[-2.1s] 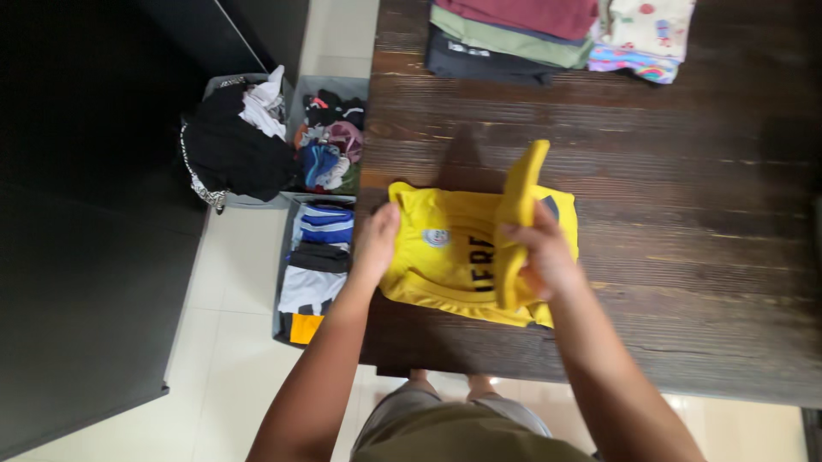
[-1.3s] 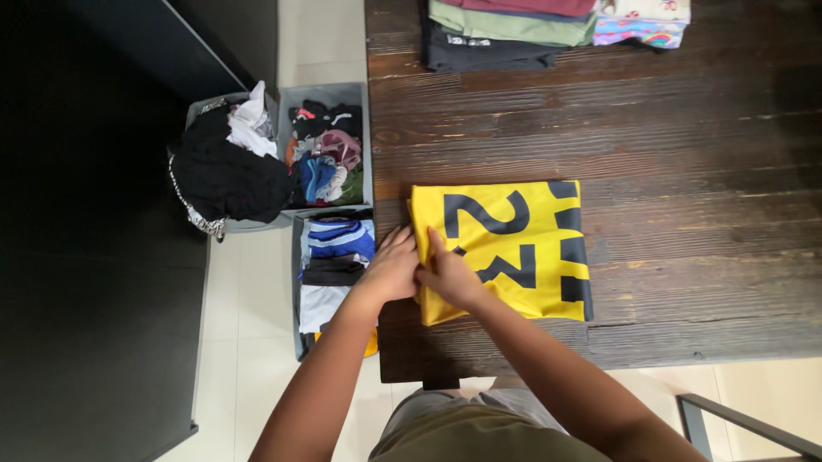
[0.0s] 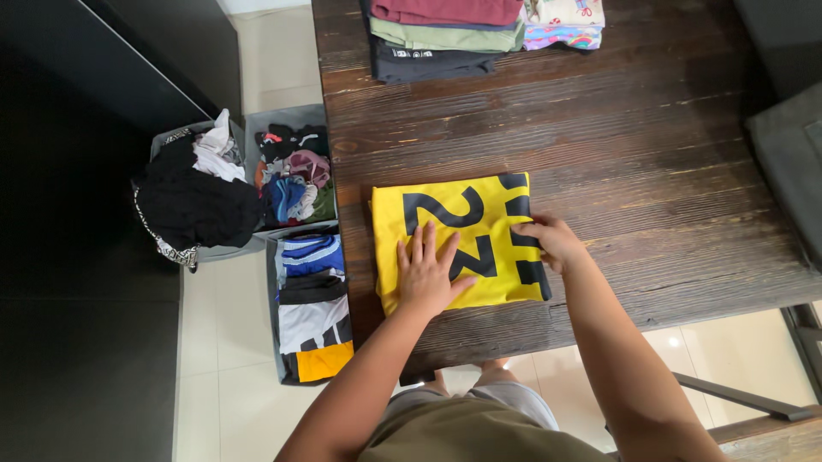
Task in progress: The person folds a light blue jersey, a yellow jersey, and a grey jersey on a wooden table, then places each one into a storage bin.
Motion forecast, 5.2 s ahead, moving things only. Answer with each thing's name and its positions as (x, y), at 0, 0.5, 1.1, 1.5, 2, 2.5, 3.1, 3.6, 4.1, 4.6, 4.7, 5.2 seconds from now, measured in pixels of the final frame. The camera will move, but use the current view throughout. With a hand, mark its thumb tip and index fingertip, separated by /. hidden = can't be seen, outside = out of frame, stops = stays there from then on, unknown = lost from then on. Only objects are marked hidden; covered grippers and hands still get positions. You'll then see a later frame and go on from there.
yellow jersey with black stripes: (460, 244) (413, 242) (424, 265) (490, 271) (498, 280) (513, 276) (621, 242) outside outside outside outside outside
left hand: (475, 281)/(457, 233) (412, 241)/(398, 218) (430, 235)/(437, 197) (432, 221)/(465, 200) (442, 278)/(443, 235) (467, 295)/(465, 269) (560, 243)/(578, 180) outside outside outside outside (807, 243)/(790, 229)
right hand: (517, 227)/(521, 216) (405, 261)/(397, 224) (476, 349)/(420, 311) (573, 316)/(549, 298) (579, 319)/(572, 319) (575, 260)/(588, 237) (715, 265)/(715, 205) outside outside outside outside outside/(819, 205)

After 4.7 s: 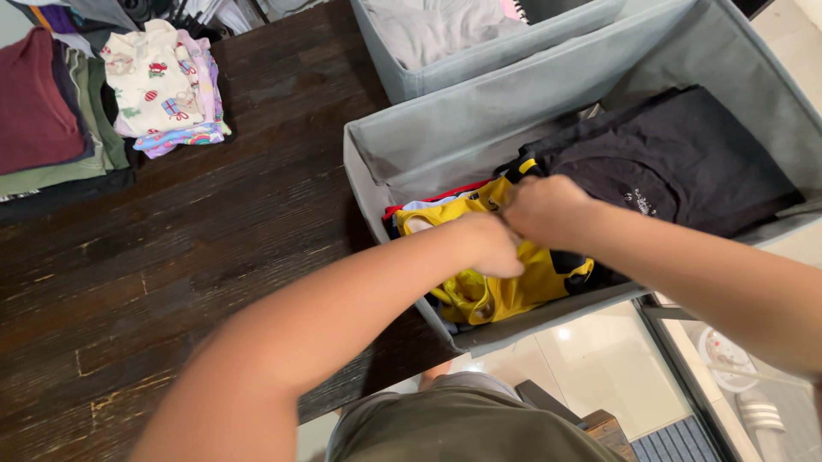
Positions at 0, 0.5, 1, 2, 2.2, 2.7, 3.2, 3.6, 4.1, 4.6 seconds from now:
left hand: (499, 265)/(486, 255) (456, 278)/(445, 265) (508, 241)/(501, 223) outside outside outside outside outside outside outside
right hand: (529, 224)/(519, 211) (530, 237)/(506, 218) (542, 214)/(535, 186) outside outside outside outside unknown

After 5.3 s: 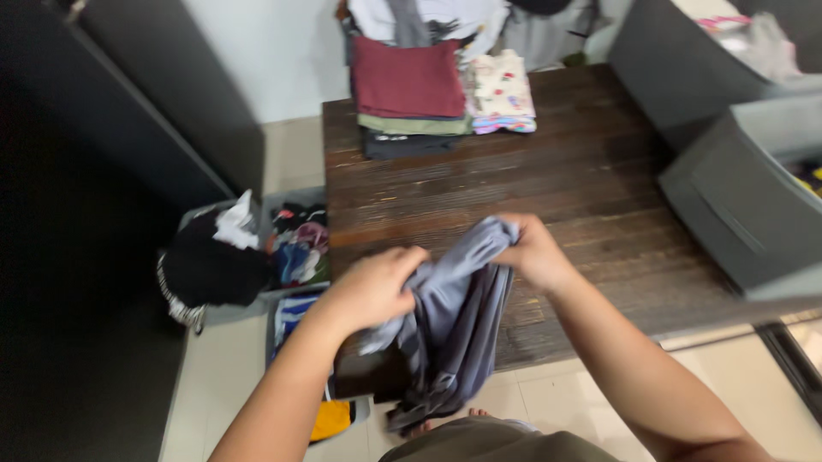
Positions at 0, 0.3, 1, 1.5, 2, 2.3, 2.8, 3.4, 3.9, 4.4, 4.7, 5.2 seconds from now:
grey number 8 jersey: (452, 314) (440, 297) (229, 342) (183, 343) (199, 301) (214, 285) (203, 288) (206, 267) (422, 251) (373, 238) (305, 255) (99, 305)
left hand: (414, 299)/(427, 261) (350, 264)/(348, 244) outside (124, 257)/(68, 247) (258, 300)/(198, 295) (239, 314)/(216, 301) outside (3, 411)/(16, 382) (470, 416)/(466, 398) (364, 229)/(346, 228) (254, 245)/(237, 252) (151, 297)/(95, 305)
right hand: (483, 259)/(476, 243) (466, 210)/(470, 200) (269, 250)/(258, 241) (151, 251)/(128, 246) (139, 195)/(132, 177) (182, 157)/(147, 135) (300, 109)/(303, 113) (331, 50)/(328, 48) (505, 78)/(500, 72) (397, 228)/(367, 208) (257, 220)/(248, 226) (49, 177)/(29, 195)

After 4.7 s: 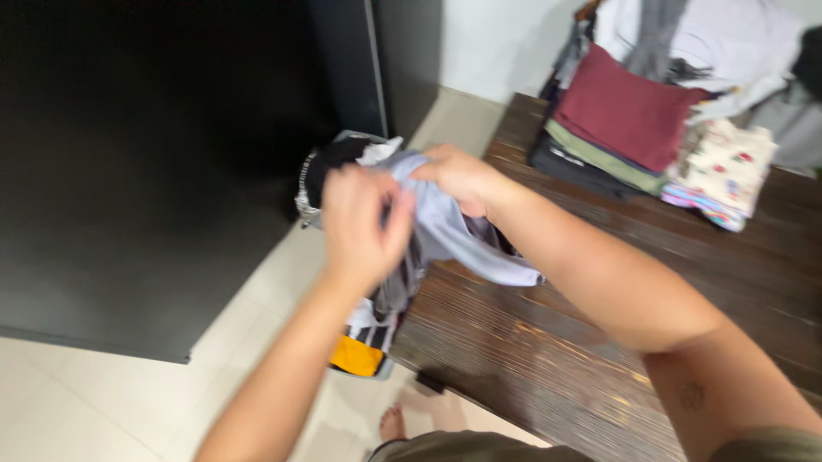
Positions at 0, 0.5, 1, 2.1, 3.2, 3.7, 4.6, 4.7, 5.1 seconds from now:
grey number 8 jersey: (443, 231) (285, 176) (285, 147) (354, 212) (562, 296) (569, 316) (583, 318) (581, 323) (576, 330)
left hand: (411, 198)/(396, 197) (301, 189)/(267, 172) (253, 250)/(243, 233) (136, 249)/(155, 241) outside outside (482, 416)/(486, 407) (470, 423)/(477, 415) (464, 425)/(481, 418)
right hand: (411, 175)/(399, 175) (298, 63)/(278, 69) (322, 1)/(306, 10) (514, 95)/(511, 96) (752, 243)/(748, 221) (773, 296)/(789, 262) outside outside outside

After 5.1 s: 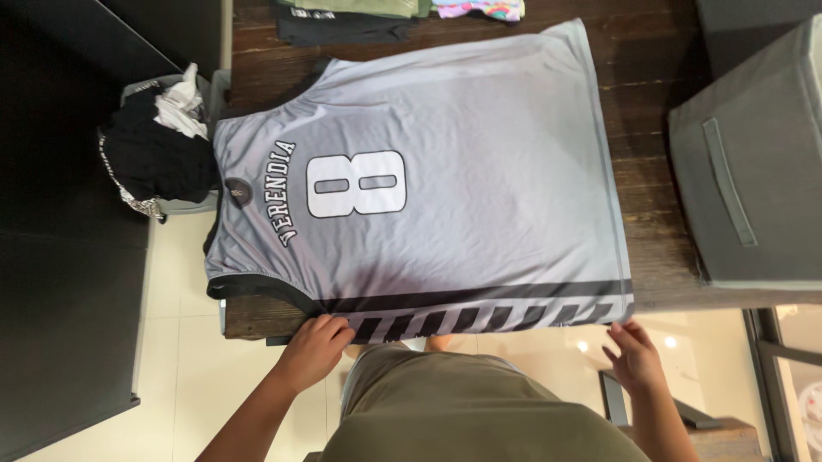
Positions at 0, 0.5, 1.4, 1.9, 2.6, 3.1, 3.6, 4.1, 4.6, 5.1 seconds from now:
grey number 8 jersey: (424, 199) (419, 167) (417, 154) (412, 153) (416, 165) (433, 161) (426, 171) (440, 166) (439, 175) (457, 161)
left hand: (340, 347)/(351, 334) (323, 228)/(323, 215) (327, 173)/(320, 167) (237, 228)/(223, 202) (207, 260)/(213, 253) (232, 268)/(228, 264) (366, 190)/(359, 180) (356, 197)/(353, 186) (364, 87)/(357, 63) (352, 87)/(344, 77)
right hand: (615, 324)/(619, 321) (673, 253)/(683, 244) (590, 184)/(603, 184) (584, 215)/(612, 200) (628, 200)/(643, 189) (400, 196)/(398, 185) (588, 160)/(582, 146) (600, 163)/(597, 152) (562, 57)/(563, 37) (615, 47)/(610, 48)

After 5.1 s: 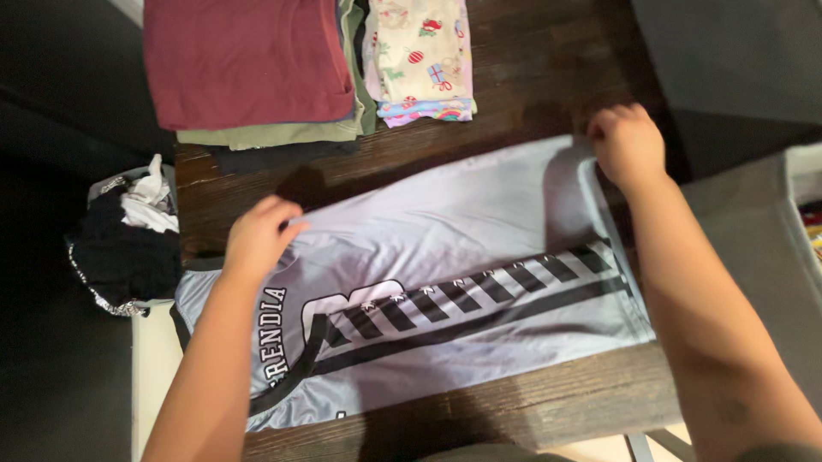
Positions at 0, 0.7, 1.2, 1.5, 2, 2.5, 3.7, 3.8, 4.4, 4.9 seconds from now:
grey number 8 jersey: (430, 289) (398, 323) (391, 318) (368, 319) (352, 320) (368, 319) (400, 310) (405, 295) (381, 317) (326, 319)
left hand: (305, 227)/(297, 215) (324, 368)/(321, 347) (197, 276)/(187, 245) (187, 276)/(184, 268) (169, 301)/(163, 301) (195, 305)/(187, 288) (343, 364)/(341, 359) (364, 355)/(364, 344) (400, 319)/(405, 307) (363, 309)/(340, 284)
right hand: (603, 138)/(597, 138) (641, 299)/(625, 286) (303, 331)/(303, 289) (308, 326)/(305, 291) (340, 315)/(333, 308) (341, 358)/(332, 336) (627, 313)/(628, 301) (629, 295)/(649, 284) (548, 292)/(547, 251) (397, 328)/(396, 309)

